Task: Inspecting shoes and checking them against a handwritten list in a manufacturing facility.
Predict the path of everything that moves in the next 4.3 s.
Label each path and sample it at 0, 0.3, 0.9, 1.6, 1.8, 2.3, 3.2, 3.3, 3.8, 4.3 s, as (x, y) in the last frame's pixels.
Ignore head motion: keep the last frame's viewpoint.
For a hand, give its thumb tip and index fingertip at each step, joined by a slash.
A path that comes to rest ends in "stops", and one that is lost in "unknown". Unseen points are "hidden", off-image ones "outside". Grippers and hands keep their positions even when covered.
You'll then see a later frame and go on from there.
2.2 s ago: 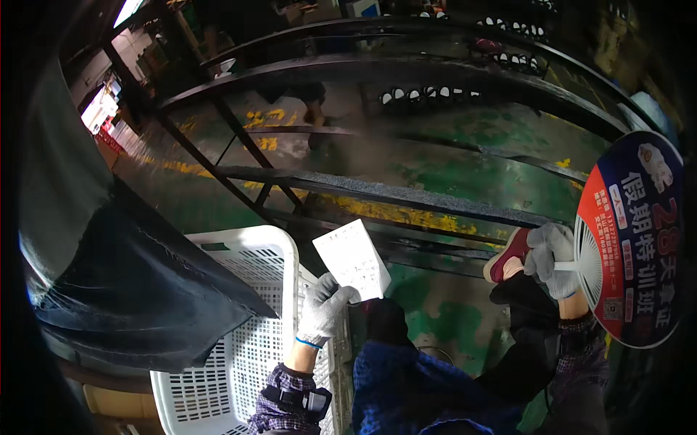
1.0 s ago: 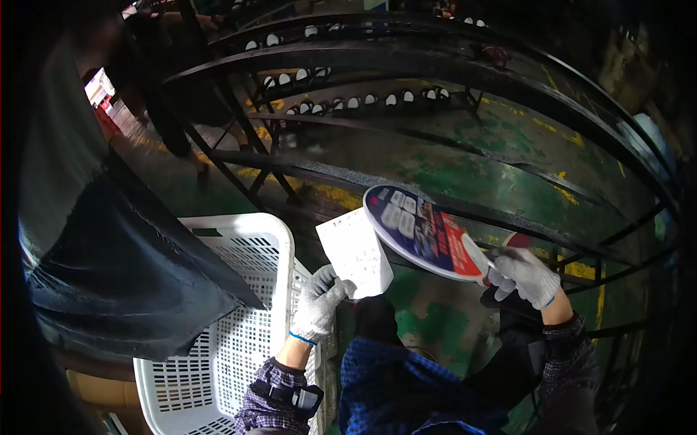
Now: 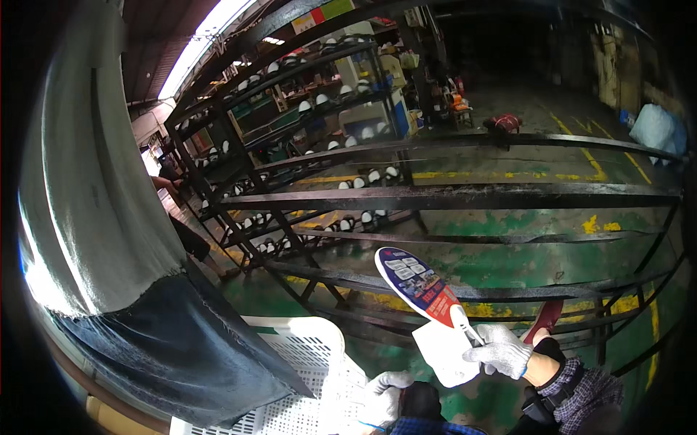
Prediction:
handwritten white paper slip: (446, 352) (447, 353) (438, 359) (443, 369) (451, 377) (440, 385) (394, 349) (400, 350) (385, 344) (393, 348)
blue and red plastic hand fan: (418, 286) (417, 288) (401, 296) (393, 311) (388, 323) (417, 325) (475, 371) (620, 267) (465, 378) (486, 375)
left hand: (405, 391)/(408, 371) (401, 392)/(410, 379) (391, 384)/(396, 392) (404, 371)/(419, 355) (425, 377)/(432, 365) (413, 380)/(409, 369) (401, 365)/(402, 354) (397, 363)/(402, 355) (390, 362)/(399, 355) (387, 362)/(396, 356)
right hand: (463, 358)/(467, 352) (466, 356)/(468, 349) (458, 359)/(457, 351) (456, 361)/(456, 352) (455, 365)/(457, 359) (480, 339)/(481, 330) (530, 299)/(532, 315) (535, 302)/(532, 313) (519, 311)/(523, 323) (518, 306)/(515, 315)

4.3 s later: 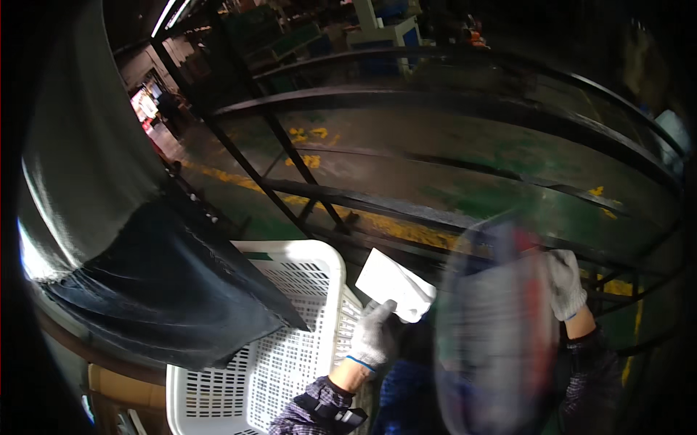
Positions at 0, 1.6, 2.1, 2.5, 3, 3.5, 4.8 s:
handwritten white paper slip: (395, 285) (397, 284) (378, 276) (396, 285) (398, 284) (396, 281) (384, 293)
blue and red plastic hand fan: (495, 332) (496, 318) (463, 311) (503, 305) (619, 277) (479, 305) (641, 271)
left hand: (388, 301)/(398, 294) (391, 303)/(394, 297) (388, 303)/(390, 295) (395, 302)/(397, 294) (397, 301)/(397, 294) (401, 303)/(403, 299) (364, 303)/(364, 296)
right hand: (539, 259)/(534, 268) (525, 265)/(525, 283) (531, 262)/(531, 272) (542, 253)/(535, 271) (535, 261)/(532, 273) (547, 251)/(551, 269) (545, 253)/(544, 268)

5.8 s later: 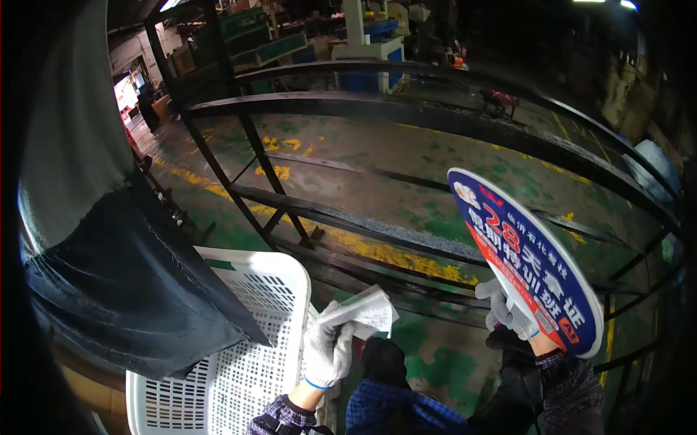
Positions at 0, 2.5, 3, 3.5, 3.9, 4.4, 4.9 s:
blue and red plastic hand fan: (525, 261) (417, 289) (581, 241) (447, 345) (427, 359) (428, 330) (591, 264)
right hand: (527, 289)/(486, 288) (472, 273)/(476, 275) (487, 287)/(488, 301) (503, 288)/(517, 286) (479, 311)/(490, 305) (499, 291)/(493, 302) (498, 298)/(486, 302)

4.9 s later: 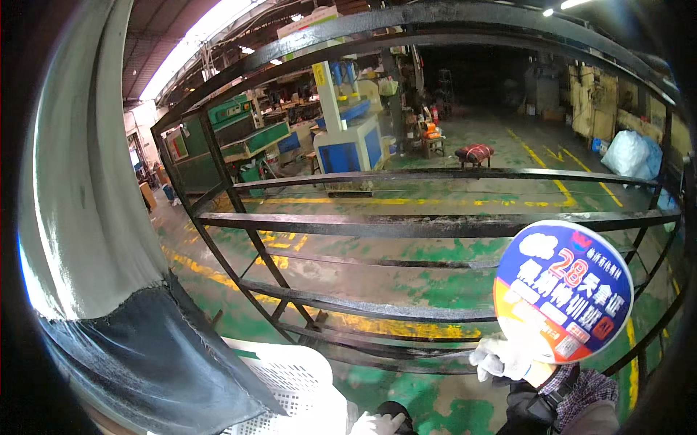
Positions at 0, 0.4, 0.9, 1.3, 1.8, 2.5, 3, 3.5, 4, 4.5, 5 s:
blue and red plastic hand fan: (563, 291) (563, 310) (425, 397) (426, 391) (553, 333) (432, 389) (379, 342) (399, 365) (361, 425) (411, 413) (363, 397)
left hand: (403, 428)/(397, 411) (402, 431)/(398, 416) (400, 433)/(397, 420) (402, 434)/(397, 422) (398, 431)/(394, 424) outside/(399, 417) (438, 405)/(428, 390) (386, 396)/(399, 395) (321, 418)/(304, 415) (350, 403)/(348, 397) (385, 406)/(391, 396)
right hand: (481, 344)/(472, 349) (488, 337)/(481, 350) (479, 346)/(490, 352) (484, 345)/(488, 346) (489, 335)/(485, 350) (489, 330)/(488, 350) (453, 370)/(447, 366) (450, 385)/(448, 377) (464, 376)/(465, 370) (474, 371)/(473, 368) (479, 375)/(479, 373)

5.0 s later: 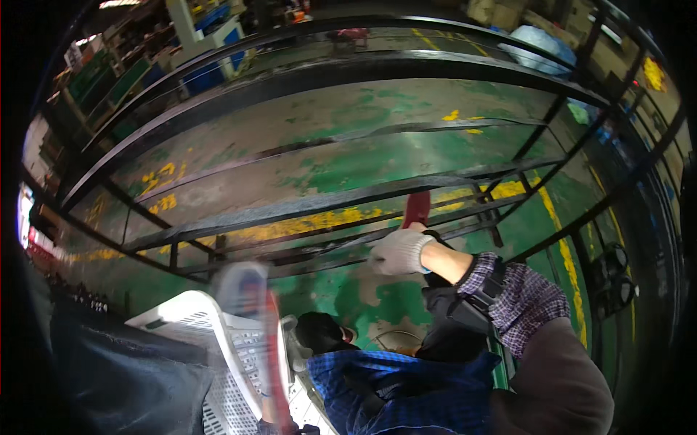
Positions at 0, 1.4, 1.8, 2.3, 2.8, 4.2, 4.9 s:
blue and red plastic hand fan: (256, 332) (187, 350) (244, 321) (340, 318) (191, 375) (186, 367) (320, 342)
left hand: (280, 336)/(286, 319) (246, 332)/(251, 318) (253, 335)/(260, 315) (262, 333)/(251, 318) (244, 329)/(253, 316) (238, 330)/(256, 324) (248, 329)/(259, 324)
right hand: (378, 268)/(380, 265) (384, 265)/(389, 263) (393, 263)/(395, 262) (392, 264)/(395, 263) (393, 264)/(397, 263) (391, 267)/(393, 264) (387, 272)/(393, 268)

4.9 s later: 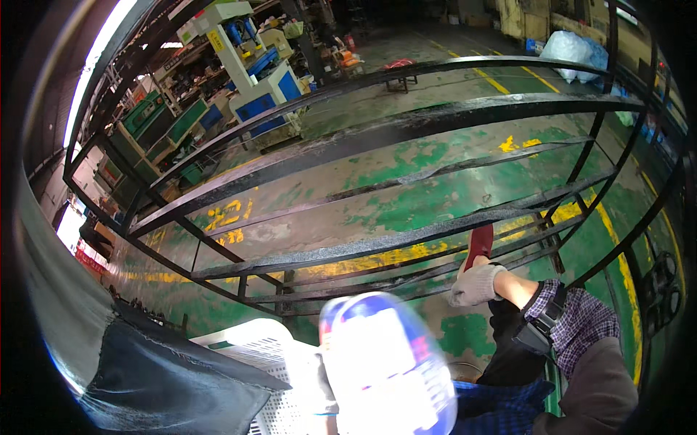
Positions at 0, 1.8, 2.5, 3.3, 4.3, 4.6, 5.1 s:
blue and red plastic hand fan: (387, 368) (245, 374) (454, 385) (464, 374) (450, 376) (446, 377) (462, 375)
left hand: (319, 354)/(330, 350) (333, 358)/(354, 348) (393, 364)/(389, 350) (386, 357)/(377, 367) (374, 356)/(367, 359) (373, 356)/(367, 358) (400, 360)/(394, 365)
right hand: (454, 302)/(459, 299) (426, 292)/(426, 296) (353, 307)/(356, 303) (353, 328)/(360, 333) (362, 328)/(368, 335) (363, 321)/(370, 329) (358, 327)/(371, 336)

